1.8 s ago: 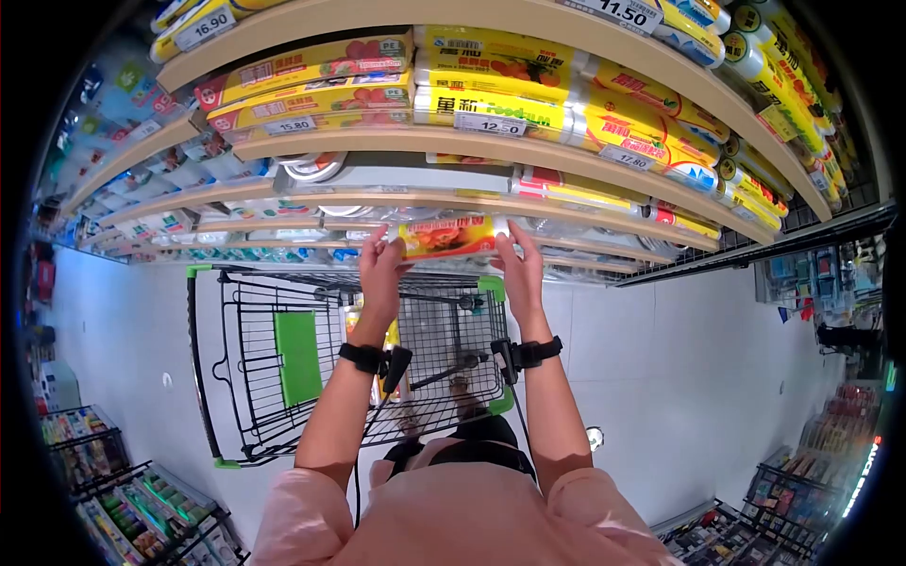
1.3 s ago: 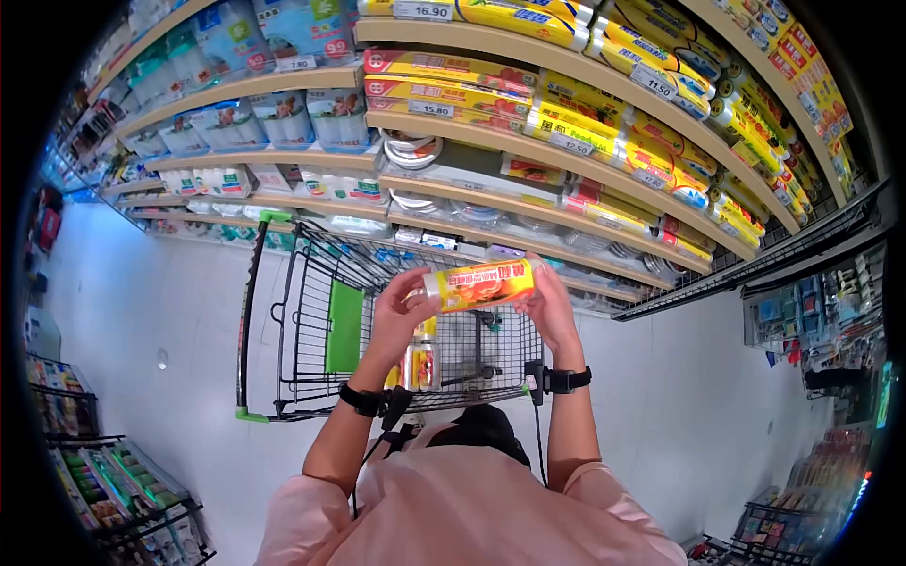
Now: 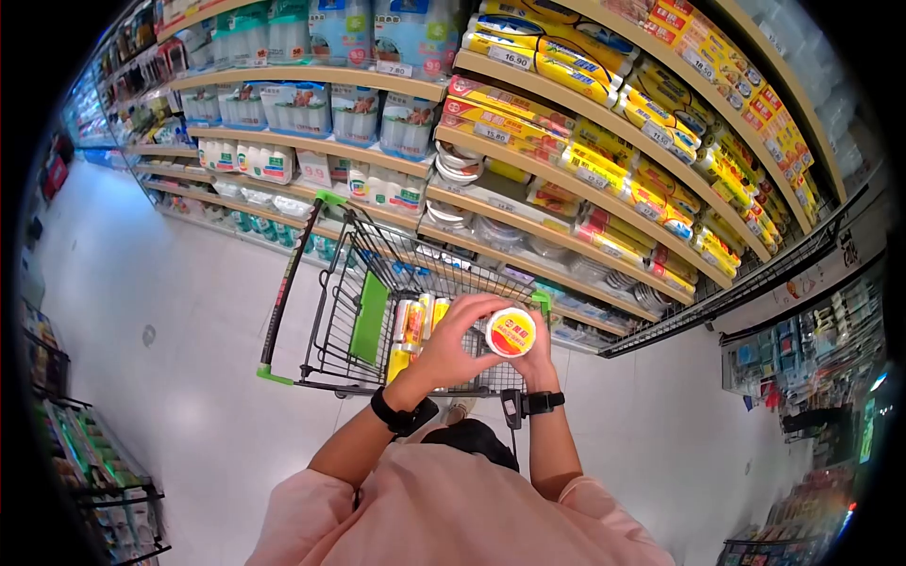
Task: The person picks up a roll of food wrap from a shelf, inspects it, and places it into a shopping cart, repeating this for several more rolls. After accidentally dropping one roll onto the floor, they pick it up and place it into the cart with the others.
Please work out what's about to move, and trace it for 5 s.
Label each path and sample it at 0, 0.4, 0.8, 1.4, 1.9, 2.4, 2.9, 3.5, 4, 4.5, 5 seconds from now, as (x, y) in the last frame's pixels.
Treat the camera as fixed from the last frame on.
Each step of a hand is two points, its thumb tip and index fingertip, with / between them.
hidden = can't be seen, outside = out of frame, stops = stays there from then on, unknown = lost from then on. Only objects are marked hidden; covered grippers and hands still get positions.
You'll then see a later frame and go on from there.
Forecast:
yellow food wrap roll: (510, 334) (503, 333) (497, 307) (502, 301) (457, 289) (461, 319) (469, 323) (493, 333) (481, 348) (459, 324) (459, 324)
left hand: (505, 354)/(505, 304) (509, 355)/(503, 303) (446, 295)/(455, 296) (475, 334)/(463, 288) (437, 282)/(429, 266) (416, 308)/(424, 306) (427, 315)/(432, 310) (383, 327)/(382, 324) (411, 324)/(408, 324) (420, 331)/(414, 331) (408, 328)/(405, 327)
right hand: (525, 308)/(506, 305) (530, 308)/(503, 309) (533, 321)/(541, 283) (479, 335)/(502, 289) (485, 333)/(489, 297) (482, 345)/(503, 293) (480, 338)/(497, 298) (509, 326)/(517, 314) (490, 335)/(486, 346) (474, 335)/(473, 338) (489, 330)/(487, 332)

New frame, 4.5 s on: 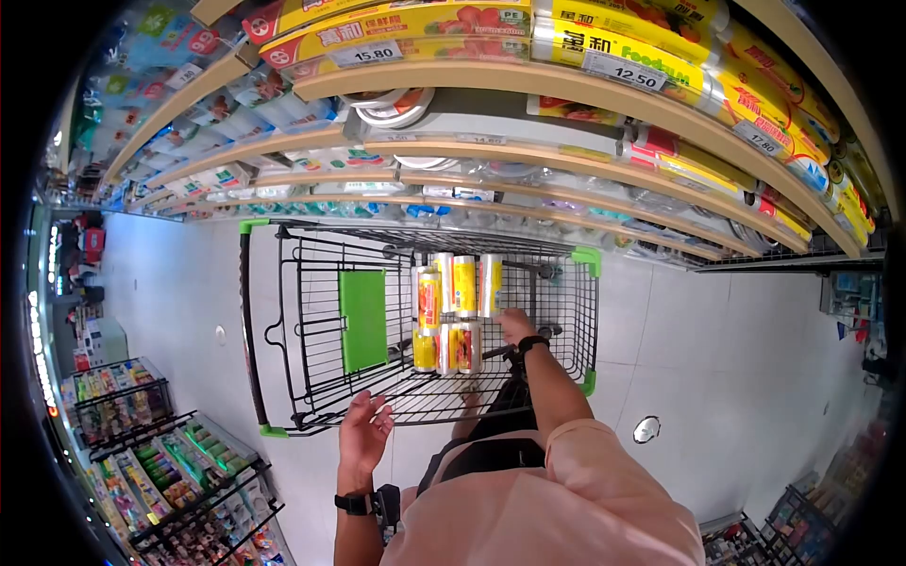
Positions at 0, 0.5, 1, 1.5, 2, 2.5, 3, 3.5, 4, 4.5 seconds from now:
left hand: (366, 403)/(367, 393) (342, 415)/(346, 404) (307, 424)/(312, 425) (351, 412)/(348, 407) (463, 305)/(461, 288) (520, 173)/(525, 146) (581, 148)/(576, 121) (578, 145)/(564, 125) (574, 129)/(552, 104) (551, 135)/(538, 106)
right hand: (494, 318)/(497, 316) (502, 328)/(503, 324) (519, 360)/(518, 354) (544, 391)/(543, 380) (577, 326)/(578, 317) (611, 232)/(619, 212) (595, 182)/(616, 153) (610, 185)/(625, 161) (617, 180)/(634, 158) (617, 181)/(634, 158)

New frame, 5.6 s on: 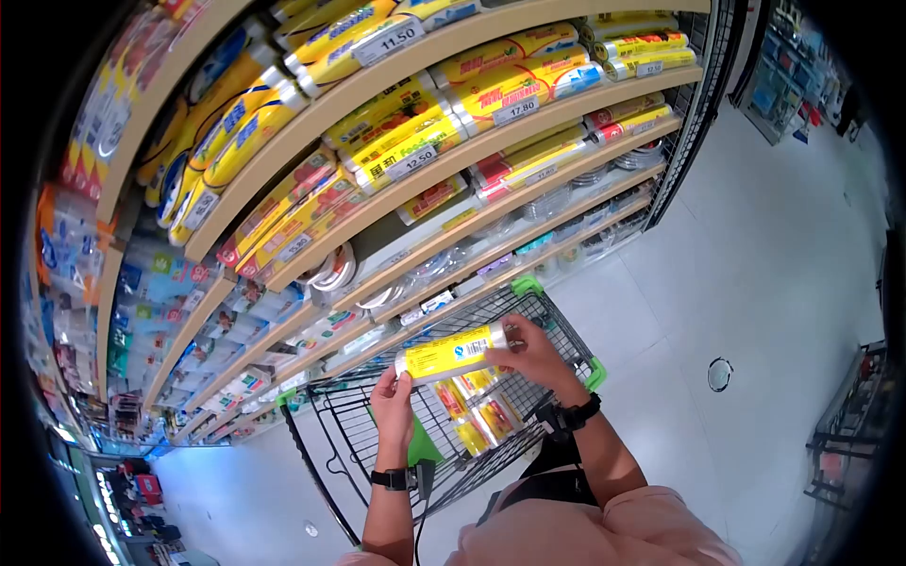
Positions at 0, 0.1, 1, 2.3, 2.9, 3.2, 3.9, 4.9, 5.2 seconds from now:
yellow food wrap roll: (453, 352) (448, 367) (412, 434) (472, 392) (477, 385) (459, 378) (502, 364) (511, 352) (509, 358)
left hand: (406, 375)/(396, 359) (394, 391)/(395, 377) (370, 498)/(347, 463) (441, 412)/(476, 398) (442, 402)/(478, 385) (413, 411)/(430, 388) (538, 404)/(483, 373) (485, 402)/(457, 380) (500, 423)/(445, 387)
right hand: (489, 356)/(497, 326) (488, 370)/(496, 338) (448, 453)/(435, 413) (492, 439)/(466, 373) (502, 435)/(476, 371) (505, 387)/(489, 337) (541, 331)/(523, 325) (580, 329)/(558, 293) (564, 333)/(544, 317)

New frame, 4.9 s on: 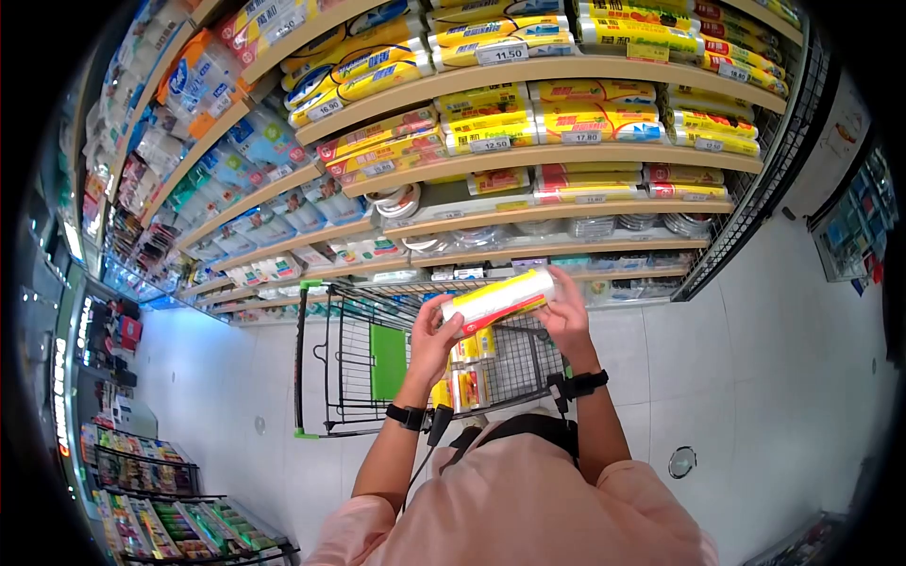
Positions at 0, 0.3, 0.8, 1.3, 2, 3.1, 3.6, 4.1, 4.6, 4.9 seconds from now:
yellow food wrap roll: (498, 300) (495, 305) (480, 320) (480, 339) (502, 339) (487, 371) (491, 380) stops
left hand: (461, 318)/(450, 296) (464, 338)/(439, 293) (444, 333)/(435, 315) (444, 359)/(436, 329) (385, 354)/(384, 345) (386, 349)/(387, 346) (395, 346)/(398, 344) (426, 357)/(429, 353) (443, 418)/(441, 415) (448, 419)/(446, 415)
right hand: (552, 300)/(549, 270) (541, 300)/(534, 287) (525, 329)/(519, 287) (506, 312)/(497, 315) (499, 346)/(508, 345) (487, 386)/(493, 386) (494, 362)/(490, 364) (541, 352)/(535, 352) (565, 382)/(570, 369) (563, 380)/(564, 370)

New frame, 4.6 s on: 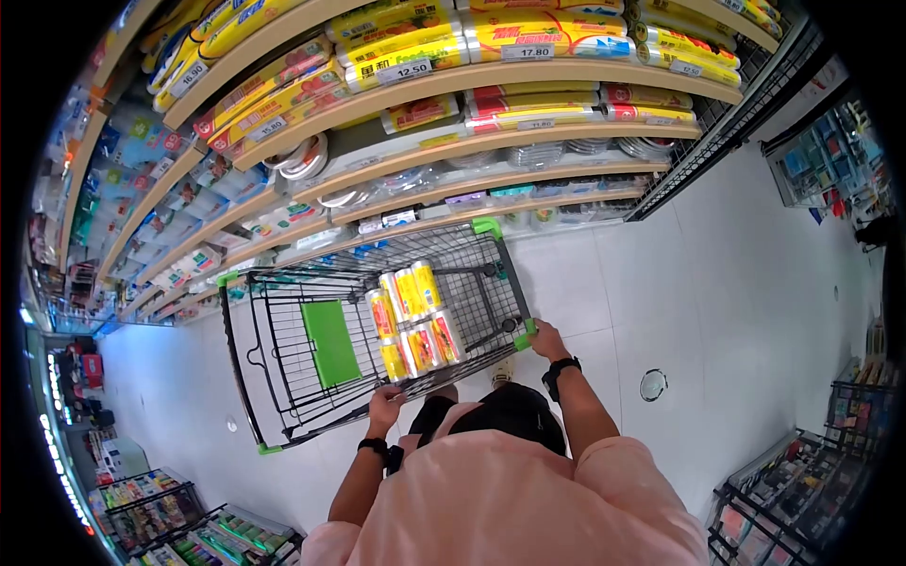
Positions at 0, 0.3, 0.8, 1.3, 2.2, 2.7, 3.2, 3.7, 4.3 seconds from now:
yellow food wrap roll: (420, 112) (420, 112) (420, 112) (420, 112) (420, 112) (417, 116) (417, 135) (382, 232) (314, 290)
black and green shopping cart: (379, 333) (376, 331) (349, 326) (326, 324) (317, 319) stops
left hand: (403, 396)/(400, 392) (408, 399)/(405, 395) (369, 391)/(365, 389) (334, 391)/(334, 386) (380, 214)/(376, 198) (407, 132)/(388, 127) (390, 155)/(371, 139) (334, 250)/(324, 250) (247, 329)/(254, 307)
right hand: (528, 335)/(531, 319) (525, 331)/(524, 318) (483, 323)/(486, 311) (449, 334)/(456, 335) (460, 179)/(455, 168) (435, 121)/(452, 121) (444, 139)/(458, 112) (413, 227)/(425, 195) (327, 269)/(335, 239)

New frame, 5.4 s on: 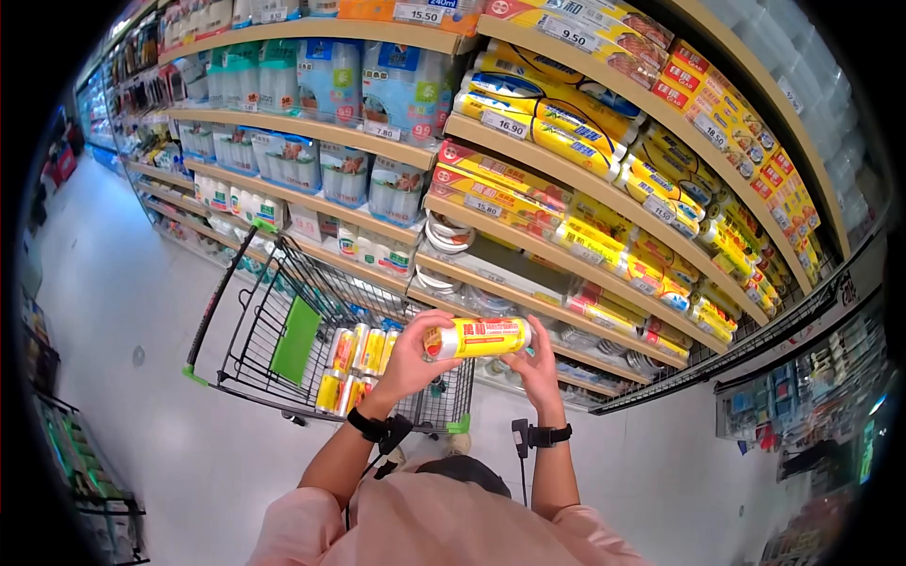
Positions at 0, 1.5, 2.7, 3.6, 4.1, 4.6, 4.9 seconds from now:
yellow food wrap roll: (478, 338) (454, 353) (432, 390) (403, 402) stops
left hand: (458, 364)/(451, 326) (418, 348)/(442, 354) (316, 411)/(317, 415) (330, 397)/(332, 400) (325, 368)/(325, 375) (374, 375)/(375, 380) (402, 380)/(401, 392)
right hand: (507, 362)/(528, 319) (455, 370)/(475, 316) (431, 379)/(437, 374) (421, 377)/(423, 376) (504, 400)/(501, 398) (535, 412)/(528, 412) (554, 427)/(544, 428)

